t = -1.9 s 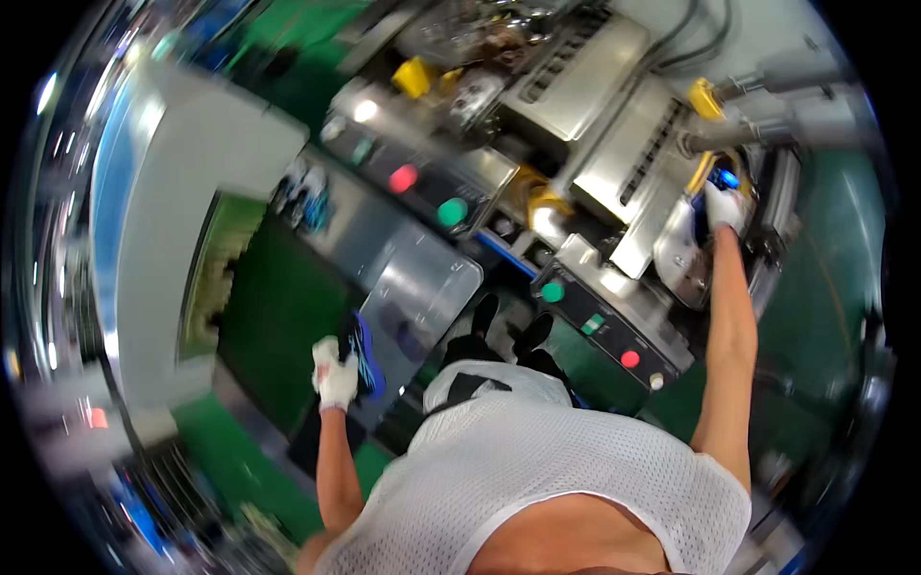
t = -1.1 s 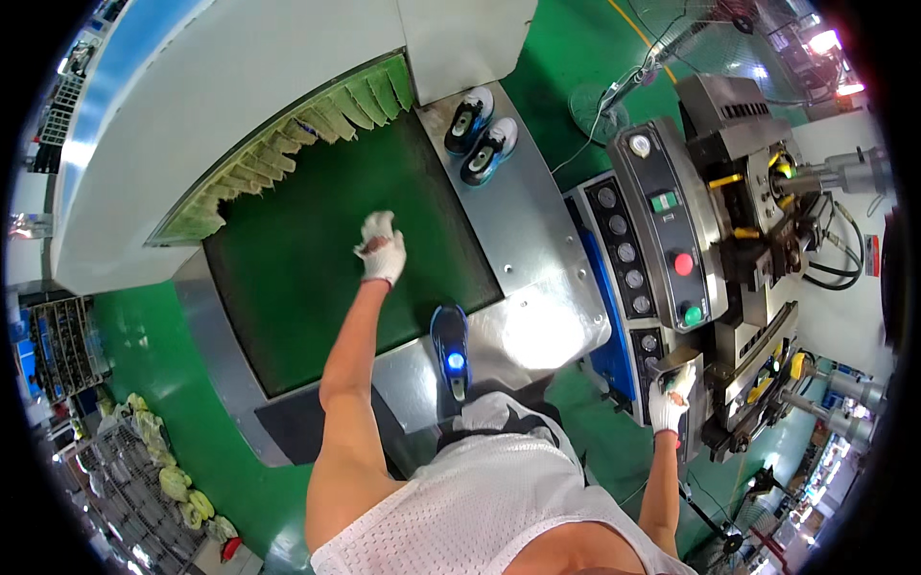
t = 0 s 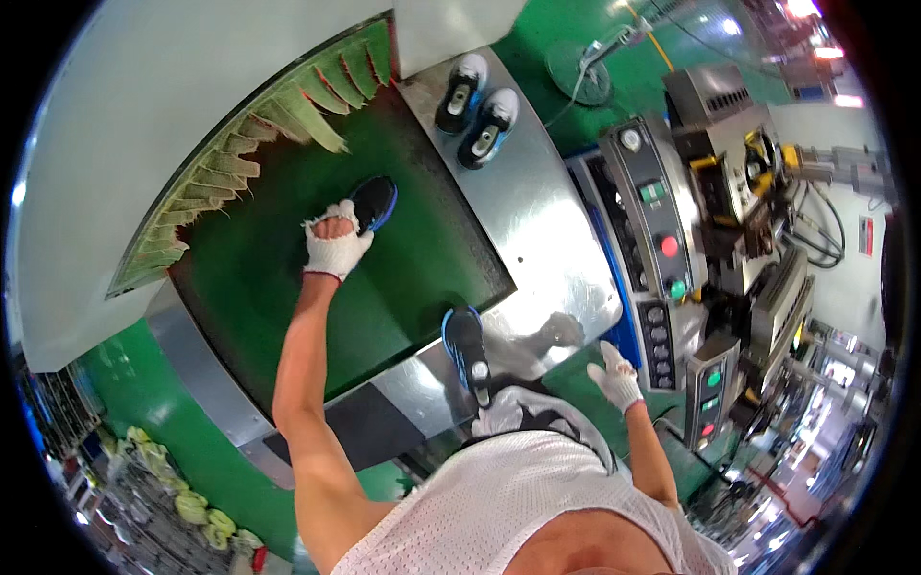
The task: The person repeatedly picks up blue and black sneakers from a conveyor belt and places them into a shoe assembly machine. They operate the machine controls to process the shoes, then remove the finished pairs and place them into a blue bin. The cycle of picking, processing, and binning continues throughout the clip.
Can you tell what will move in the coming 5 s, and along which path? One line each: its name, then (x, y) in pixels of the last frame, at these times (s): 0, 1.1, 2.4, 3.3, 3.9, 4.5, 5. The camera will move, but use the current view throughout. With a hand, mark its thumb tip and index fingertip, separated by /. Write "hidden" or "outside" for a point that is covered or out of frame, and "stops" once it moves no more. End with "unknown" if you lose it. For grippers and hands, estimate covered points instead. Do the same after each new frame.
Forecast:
black and blue sneaker: (466, 352) (466, 352) (466, 352) (466, 352) (466, 352) (513, 312) (644, 430)
black and blue sneaker: (366, 208) (787, 365) (738, 158) (734, 155) (784, 200) (784, 200) hidden
black and blue sneaker: hidden (752, 167) (540, 319) (464, 340) (465, 346) (460, 314) (621, 387)
left hand: (367, 233)/(348, 213) (766, 188)/(770, 159) (516, 322)/(496, 311) (489, 338)/(462, 336) (509, 370)/(477, 354) (460, 339)/(436, 321) (598, 409)/(608, 375)
right hand: (589, 370)/(603, 345) (733, 382)/(729, 344) (728, 137)/(735, 132) (715, 135)/(717, 132) (632, 292)/(655, 253) (513, 331)/(529, 315) (629, 444)/(628, 432)

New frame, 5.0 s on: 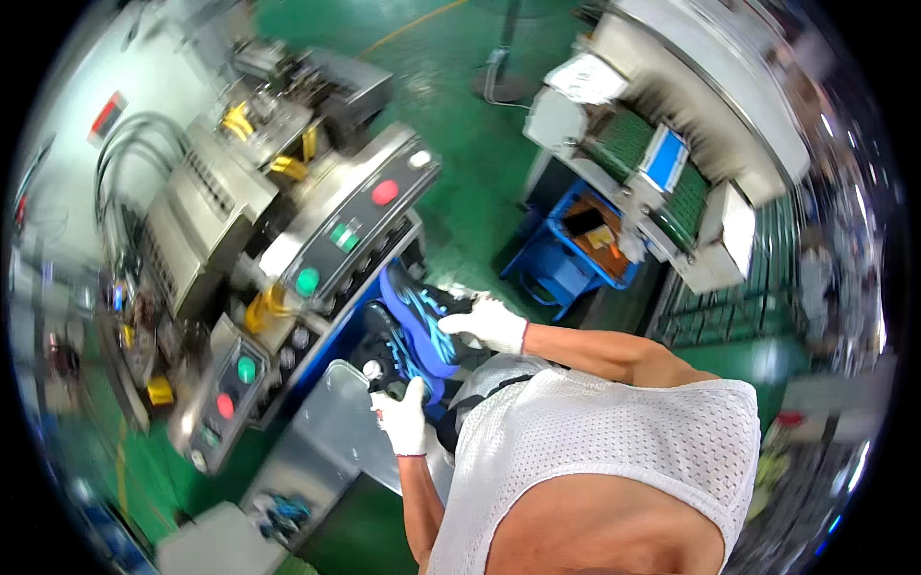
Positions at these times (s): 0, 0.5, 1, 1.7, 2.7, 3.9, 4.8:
black and blue sneaker: (426, 316) (697, 198) (703, 175) hidden hidden hidden (706, 165)
black and blue sneaker: (394, 356) (623, 156) (632, 133) hidden hidden hidden (651, 109)
black and blue sneaker: hidden hidden hidden hidden hidden (402, 525) (410, 163)
left hand: (421, 381)/(389, 374) (625, 172)/(607, 141) (627, 167)/(617, 151) (449, 508)/(448, 513) outside (410, 522)/(399, 528) (300, 146)/(274, 145)
right hand: (449, 328)/(451, 302) (690, 213)/(706, 214) (693, 163)/(705, 161) (591, 557)/outside (402, 501)/(373, 503) (409, 511)/(382, 506) (445, 156)/(400, 179)

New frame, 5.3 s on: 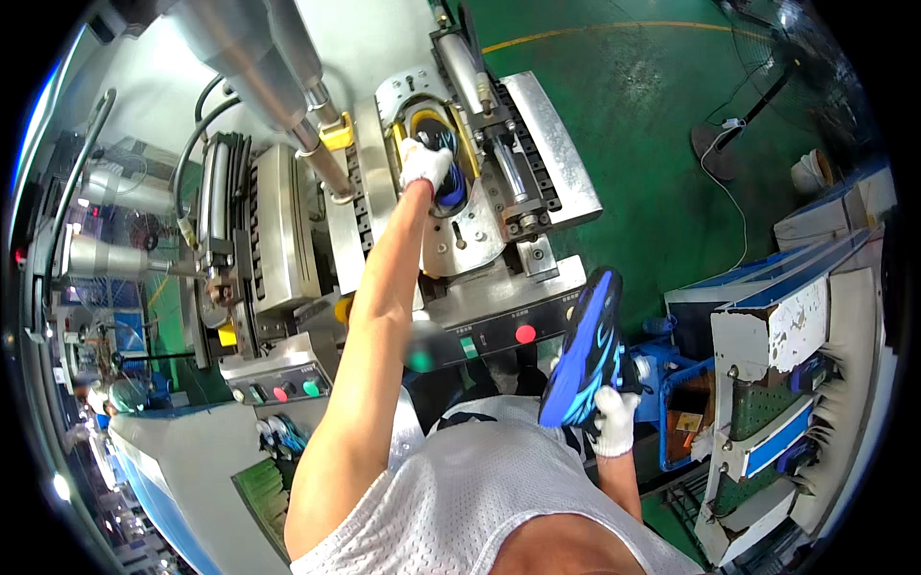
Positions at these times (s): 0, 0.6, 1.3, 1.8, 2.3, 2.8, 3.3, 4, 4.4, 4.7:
black and blue sneaker: (443, 162) (379, 360) (387, 441) (378, 442) stops
black and blue sneaker: hidden hidden (227, 249) (227, 249) (227, 249) (227, 249) (227, 249) (243, 264) (251, 252) (210, 328)
black and blue sneaker: (590, 352) (409, 176) (364, 216) hidden hidden hidden hidden (347, 160) hidden hidden
black and blue sneaker: hidden hidden hidden hidden hidden (301, 487) (349, 496) (331, 376) (354, 352) (275, 324)
left hand: (444, 151)/(417, 145) (373, 385)/(356, 348) (405, 438)/(385, 449) (350, 467)/(342, 464) (281, 490)/(281, 492) (303, 486)/(298, 490) (364, 502)/(349, 493) (240, 267)/(222, 257) (250, 240)/(232, 238) (221, 336)/(204, 333)
right hand: (597, 392)/(591, 356) (453, 161)/(467, 156) (413, 184)/(423, 140) (429, 389)/(403, 351) (400, 436)/(390, 413) (401, 434)/(387, 414) (373, 498)/(345, 479) (358, 404)/(349, 367) (373, 381)/(377, 351) (291, 335)/(295, 322)

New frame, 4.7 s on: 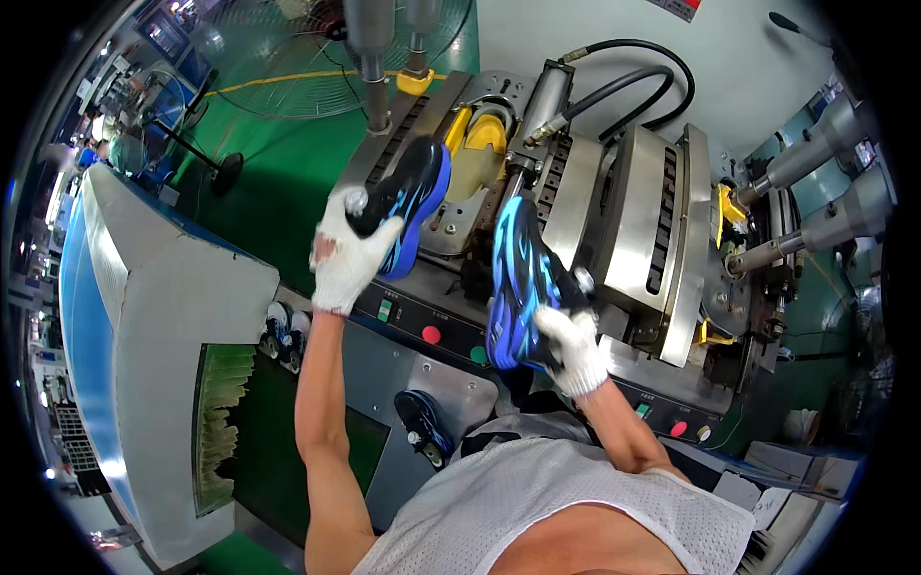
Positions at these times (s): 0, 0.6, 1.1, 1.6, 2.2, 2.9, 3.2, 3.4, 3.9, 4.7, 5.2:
black and blue sneaker: (424, 428) (424, 428) (424, 428) (424, 428) (427, 425) outside outside outside hidden hidden hidden
black and blue sneaker: (404, 206) (374, 469) (388, 466) (397, 453) (396, 441) (633, 518) (722, 541) (726, 530) (731, 540) stops
black and blue sneaker: (530, 285) (480, 150) (488, 139) (452, 168) hidden hidden hidden hidden hidden hidden hidden
left hand: (396, 223)/(360, 195) (375, 479)/(351, 481) (406, 472)/(396, 482) (420, 469)/(392, 468) (404, 461)/(387, 450) (608, 540)/(611, 503) (707, 556)/(726, 534) (718, 547)/(734, 527) (493, 460)/(481, 451) (303, 463)/(292, 459) (225, 468)/(225, 470)
right hand: (536, 309)/(533, 293) (470, 153)/(477, 152) (462, 131)/(468, 134) (490, 344)/(479, 303) (434, 434)/(458, 419) (633, 568)/(632, 564) outside outside (623, 489)/(631, 470) (464, 452)/(467, 427) (348, 454)/(337, 434)

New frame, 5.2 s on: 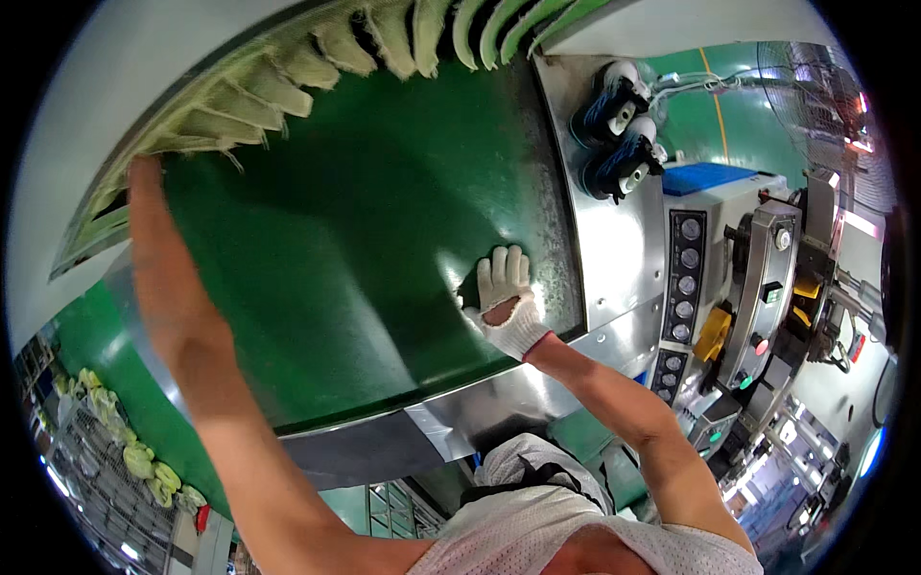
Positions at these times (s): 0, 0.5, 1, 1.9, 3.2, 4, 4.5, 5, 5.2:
black and blue sneaker: hidden hidden hidden (752, 397) (616, 374) (617, 347) stops
black and blue sneaker: hidden hidden (621, 425) (715, 515) (753, 388) hidden hidden hidden hidden
left hand: (159, 148)/(153, 152) (189, 193)/(176, 188) (569, 389)/(572, 378) (748, 405)/(756, 384) (608, 388)/(608, 362) (572, 318)/(558, 288) (312, 49)/(295, 45) (300, 38)/(282, 28) (322, 60)/(303, 38)
right hand: (472, 304)/(491, 268) (472, 310)/(492, 267) (557, 389)/(570, 346) (678, 504)/(678, 491) (744, 363)/(735, 366) (666, 395)/(697, 376) (605, 364)/(632, 350) stops

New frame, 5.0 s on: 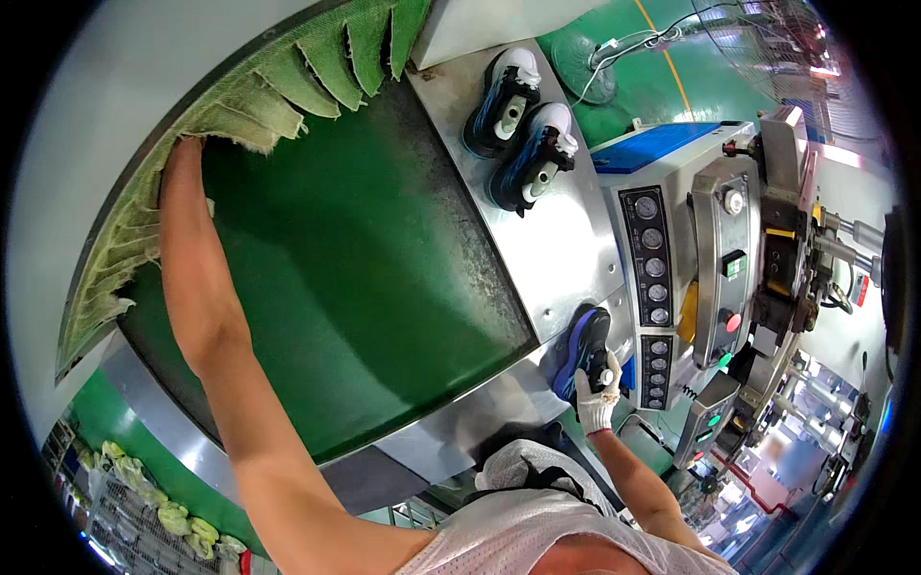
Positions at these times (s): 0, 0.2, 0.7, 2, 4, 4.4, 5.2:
black and blue sneaker: (583, 352) (583, 352) (583, 352) (583, 352) (583, 352) (580, 352) (633, 539)
black and blue sneaker: hidden hidden (791, 239) (753, 194) (526, 342) (527, 343) (628, 491)
black and blue sneaker: hidden hidden (487, 355) (746, 404) (804, 262) (804, 262) hidden
left hand: (213, 111)/(197, 104) (231, 132)/(211, 113) (490, 369)/(453, 345) (767, 204)/(771, 177) (534, 382)/(509, 360) (528, 385)/(497, 353) (620, 504)/(637, 478)
right hand: (578, 375)/(607, 353) (574, 369)/(604, 348) (571, 377)/(602, 343) (744, 428)/(742, 400) (658, 326)/(694, 294) (561, 355)/(591, 331) (616, 535)/(612, 530)

